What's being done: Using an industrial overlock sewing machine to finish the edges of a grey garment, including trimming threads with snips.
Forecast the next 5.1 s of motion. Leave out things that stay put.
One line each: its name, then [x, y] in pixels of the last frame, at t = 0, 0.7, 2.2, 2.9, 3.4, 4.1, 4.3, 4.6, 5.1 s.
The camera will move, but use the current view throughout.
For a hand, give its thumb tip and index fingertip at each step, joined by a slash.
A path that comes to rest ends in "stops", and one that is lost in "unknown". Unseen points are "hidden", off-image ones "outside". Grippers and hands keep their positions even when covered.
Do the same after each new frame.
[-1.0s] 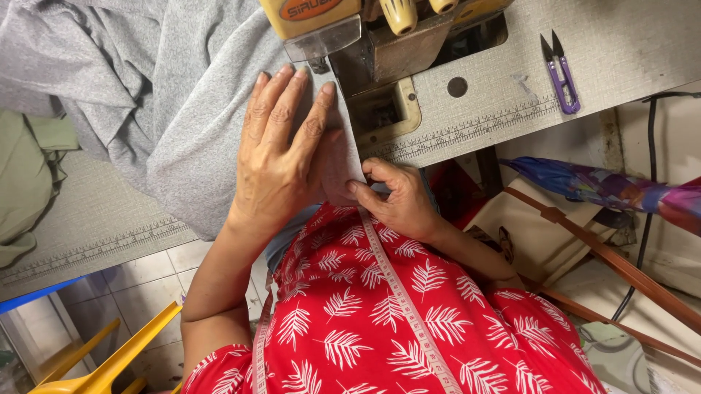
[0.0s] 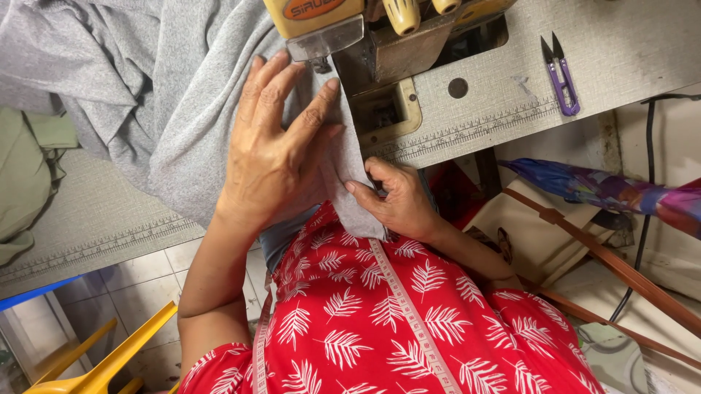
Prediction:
grey garment: [197, 104] [226, 117] [199, 109] [199, 111] [194, 111] [177, 113] [167, 111] [169, 111] [168, 104]
left hand: [338, 121]/[334, 81] [178, 172]/[163, 123] [337, 119]/[334, 90] [327, 126]/[329, 97] [335, 116]/[326, 83] [329, 137]/[334, 117] [322, 146]/[331, 125] [317, 145]/[319, 135] [319, 145]/[328, 131]
right hand: [350, 183]/[376, 191] [352, 202]/[352, 198] [352, 193]/[369, 195] [342, 179]/[354, 177] [339, 161]/[341, 160] [357, 157]/[360, 132] [361, 136]/[348, 118] [341, 142]/[327, 140] [342, 145]/[330, 140]

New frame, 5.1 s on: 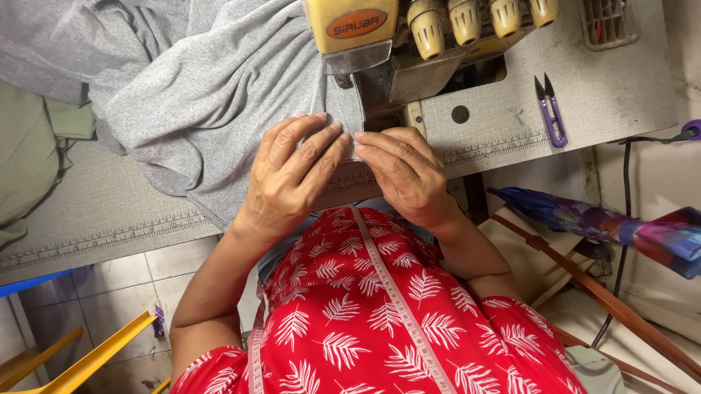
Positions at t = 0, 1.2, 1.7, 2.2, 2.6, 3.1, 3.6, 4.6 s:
grey garment: [208, 98] [190, 92] [186, 88] [186, 85] [187, 83] [184, 83] [184, 82] [172, 84]
purple thread snips: [551, 112] [551, 112] [551, 112] [551, 112] [551, 112] [551, 112] [551, 112] [544, 93]
left hand: [342, 149]/[351, 137] [338, 114]/[342, 104] [328, 116]/[336, 106] [327, 98]/[331, 93] [324, 90]/[328, 89] [319, 84]/[327, 77] [317, 76]/[323, 62] [308, 55]/[285, 7]
right hand: [361, 151]/[351, 145] [369, 111]/[352, 101] [371, 117]/[354, 108] [367, 98]/[353, 90] [362, 95]/[352, 84] [390, 105]/[371, 86] [409, 125]/[385, 112] [543, 95]/[546, 78]

